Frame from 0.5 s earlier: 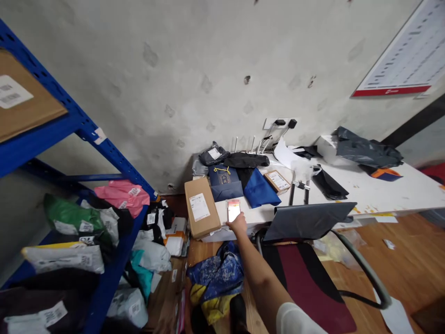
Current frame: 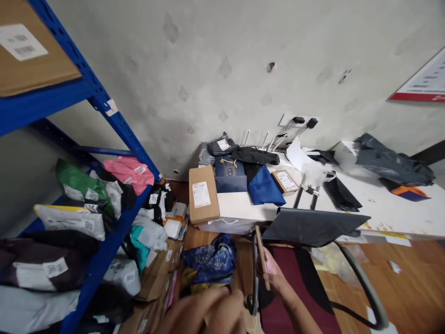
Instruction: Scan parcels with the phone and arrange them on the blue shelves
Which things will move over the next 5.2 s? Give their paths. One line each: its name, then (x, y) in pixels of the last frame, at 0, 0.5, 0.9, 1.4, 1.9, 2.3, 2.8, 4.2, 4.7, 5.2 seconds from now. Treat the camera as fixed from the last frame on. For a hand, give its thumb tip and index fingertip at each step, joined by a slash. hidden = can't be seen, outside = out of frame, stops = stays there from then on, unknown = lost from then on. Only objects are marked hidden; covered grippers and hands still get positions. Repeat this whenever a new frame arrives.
smartphone: (240, 220) (249, 258) (222, 235) (213, 238) (211, 233) (214, 234) (212, 233) (190, 202) (190, 205) (196, 209)

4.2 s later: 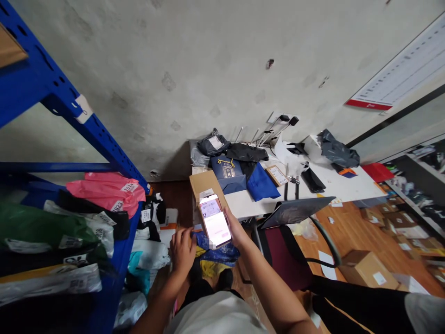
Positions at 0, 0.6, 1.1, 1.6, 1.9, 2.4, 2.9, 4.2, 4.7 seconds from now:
smartphone: (215, 221) (216, 223) (223, 226) (233, 230) (260, 235) (322, 270) (356, 297) (367, 303) (427, 333)
left hand: (194, 236)/(193, 229) (196, 215)/(198, 209) unknown
right hand: (225, 207)/(214, 206) (226, 209)/(214, 208) (230, 227)/(224, 215) (241, 230)/(236, 217) (272, 232)/(266, 223) (341, 273)/(330, 256) (377, 300)/(363, 281) (393, 310)/(372, 291) outside/(416, 310)

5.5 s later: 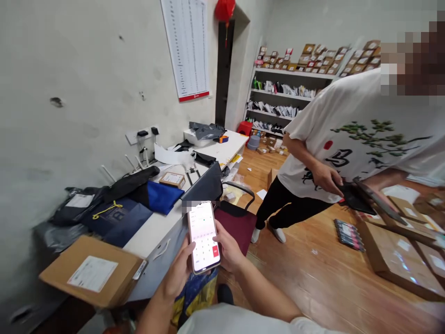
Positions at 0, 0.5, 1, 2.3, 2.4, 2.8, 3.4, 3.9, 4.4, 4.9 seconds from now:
left hand: (196, 239)/(195, 226) (190, 243)/(188, 223) (192, 240)/(190, 221) (189, 253)/(188, 225) (189, 256)/(189, 224) (189, 256)/(187, 225) (192, 250)/(190, 226) (191, 254)/(190, 228) (191, 255)/(190, 228) (191, 260)/(191, 228)
right hand: (214, 241)/(207, 219) (207, 240)/(202, 219) (207, 237)/(203, 216) (201, 256)/(201, 218) (198, 256)/(202, 217) (195, 262)/(201, 219) (203, 250)/(203, 222) (204, 252)/(202, 226) (203, 253)/(200, 225) (200, 250)/(201, 225)

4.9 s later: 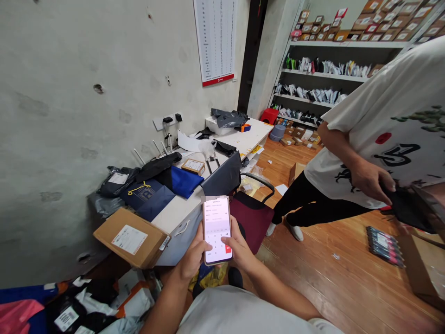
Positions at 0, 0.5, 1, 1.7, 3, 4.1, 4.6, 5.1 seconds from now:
smartphone: (217, 229) (218, 233) (221, 235) (220, 233) (220, 231) (220, 231) (203, 234) (176, 245)
left hand: (212, 247)/(212, 216) (212, 252)/(209, 217) (213, 256)/(209, 222) (213, 254)/(208, 219) (213, 252)/(209, 217) (214, 251)/(208, 218) (197, 251)/(194, 220) (169, 264)/(174, 229)
right hand: (222, 239)/(223, 215) (225, 241)/(223, 216) (231, 241)/(226, 215) (229, 239)/(226, 213) (228, 235)/(225, 211) (224, 216)/(217, 216) (209, 236)/(206, 217) (182, 248)/(180, 227)

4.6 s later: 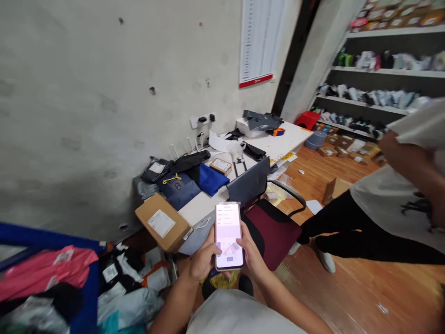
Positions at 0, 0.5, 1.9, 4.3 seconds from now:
smartphone: (229, 236) (202, 239) (203, 236) (261, 255)
left hand: (222, 252)/(220, 220) (195, 257)/(202, 224) (193, 242)/(200, 221) unknown
right hand: (237, 240)/(234, 220) (208, 245)/(207, 223) (212, 242)/(209, 219) (278, 238)/(264, 241)

